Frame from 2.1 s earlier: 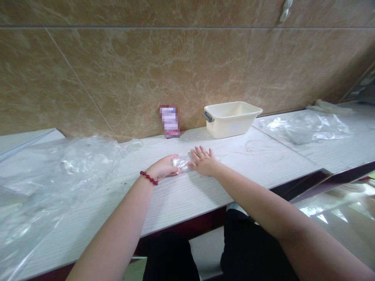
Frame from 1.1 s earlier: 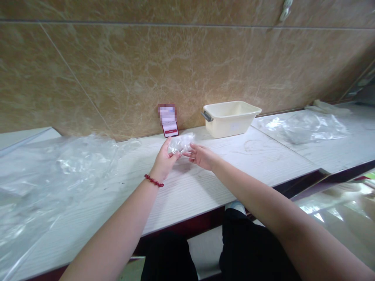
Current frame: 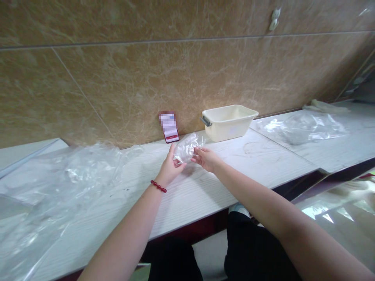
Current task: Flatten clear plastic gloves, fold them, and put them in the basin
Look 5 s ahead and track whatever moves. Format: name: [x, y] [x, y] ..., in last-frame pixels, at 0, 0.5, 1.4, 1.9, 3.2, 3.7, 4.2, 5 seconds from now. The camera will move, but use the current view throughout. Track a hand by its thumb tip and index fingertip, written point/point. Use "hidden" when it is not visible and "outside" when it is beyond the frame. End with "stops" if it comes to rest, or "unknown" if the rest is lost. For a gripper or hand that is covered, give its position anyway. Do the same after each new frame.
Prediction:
clear plastic glove: [188, 148] [184, 157] [186, 157] [213, 113] [217, 121] hidden hidden hidden
left hand: [187, 163]/[173, 143] [180, 160]/[181, 151] [181, 158]/[176, 144] [177, 158]/[170, 148] [178, 161]/[174, 151] [179, 161]/[175, 152] [180, 163]/[179, 154] [179, 162]/[179, 154]
right hand: [194, 149]/[194, 150] [189, 153]/[188, 156] [193, 149]/[192, 150] [214, 101]/[213, 103] [221, 129]/[224, 128] unknown

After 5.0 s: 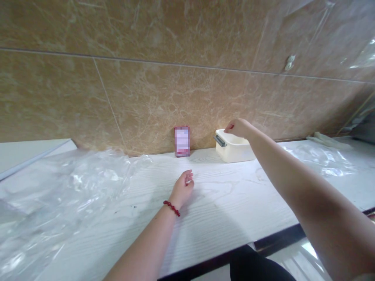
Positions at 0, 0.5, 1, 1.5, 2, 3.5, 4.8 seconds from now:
clear plastic glove: hidden hidden hidden hidden [111, 173] [138, 189] [188, 164]
left hand: [193, 181]/[193, 171] [191, 180]/[191, 171] [181, 175]/[180, 166] [142, 172]/[135, 160] [110, 175]/[105, 172] [156, 155]/[163, 157] [170, 129]/[171, 130]
right hand: [225, 133]/[228, 134] [205, 172]/[207, 175] [205, 173]/[207, 173] [204, 173]/[206, 173] [203, 174]/[204, 174] [199, 177]/[199, 169] [204, 129]/[206, 128]

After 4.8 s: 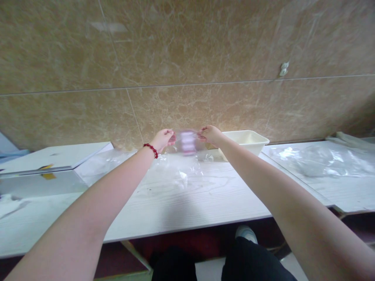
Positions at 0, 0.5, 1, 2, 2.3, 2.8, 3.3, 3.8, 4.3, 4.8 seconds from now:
clear plastic glove: [186, 158] [188, 145] [189, 169] [192, 188] [191, 177] [190, 180] [189, 176] [185, 176] [181, 180] [182, 179]
left hand: [173, 133]/[174, 134] [175, 136]/[175, 135] [180, 177]/[181, 175] [180, 186]/[183, 186] [193, 184]/[189, 173] [196, 189]/[187, 174] [196, 189]/[187, 173] [197, 189]/[186, 173] [181, 189]/[172, 170] [176, 185]/[168, 169]
right hand: [199, 132]/[200, 131] [200, 131]/[200, 130] [204, 171]/[200, 170] [209, 182]/[204, 181] [195, 173]/[190, 171] [193, 176]/[192, 166] [192, 165]/[191, 159] [185, 167]/[182, 162] [174, 171]/[173, 165] [182, 158]/[180, 155]

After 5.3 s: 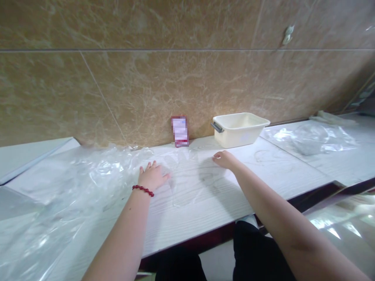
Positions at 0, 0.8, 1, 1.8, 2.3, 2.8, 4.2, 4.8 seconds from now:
clear plastic glove: [183, 173] [190, 168] [192, 168] [193, 172] [194, 173] [193, 174] [189, 174] [183, 176]
left hand: [170, 174]/[162, 169] [214, 187]/[208, 174] [215, 194]/[207, 172] [199, 163]/[200, 167] [196, 170]/[195, 167] [193, 171]/[194, 166] [176, 170]/[173, 170] [161, 167]/[155, 167]
right hand: [214, 159]/[214, 158] [212, 156]/[210, 156] [208, 158]/[210, 151] [204, 169]/[200, 160] [208, 169]/[204, 167] [207, 174]/[201, 168] [209, 176]/[200, 166] [206, 168]/[201, 165]

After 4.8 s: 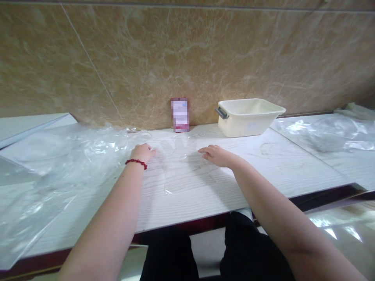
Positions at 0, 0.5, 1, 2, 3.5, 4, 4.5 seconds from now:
left hand: [156, 151]/[151, 150] [152, 147]/[151, 144] [152, 149]/[148, 144] [170, 155]/[166, 148] [165, 161]/[165, 149] [164, 158]/[165, 152] unknown
right hand: [203, 155]/[198, 152] [186, 145]/[184, 143] [173, 149]/[172, 147] [174, 148]/[169, 144] [178, 149]/[173, 149] [180, 148]/[174, 149] [184, 145]/[179, 146]

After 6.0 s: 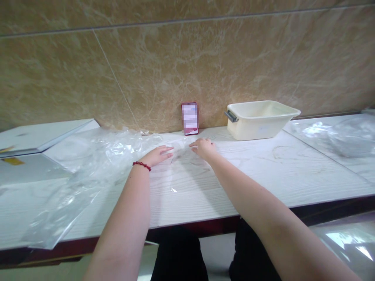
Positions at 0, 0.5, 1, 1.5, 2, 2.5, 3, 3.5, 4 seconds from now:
clear plastic glove: [183, 162] [183, 164] [187, 171] [195, 199] [191, 196] [188, 182] [186, 174] [186, 172] [186, 170]
left hand: [173, 155]/[174, 148] [170, 148]/[172, 144] [176, 190]/[183, 164] [174, 220]/[185, 215] [170, 220]/[180, 214] [172, 179]/[172, 176] [173, 170]/[172, 171] [177, 167]/[174, 167] [168, 176]/[164, 165]
right hand: [193, 149]/[190, 146] [198, 184]/[197, 180] [201, 187]/[201, 187] [239, 263]/[207, 207] [221, 221]/[203, 210] [207, 178]/[207, 179] [203, 171]/[205, 171] [206, 168]/[206, 163] [208, 165]/[207, 160]

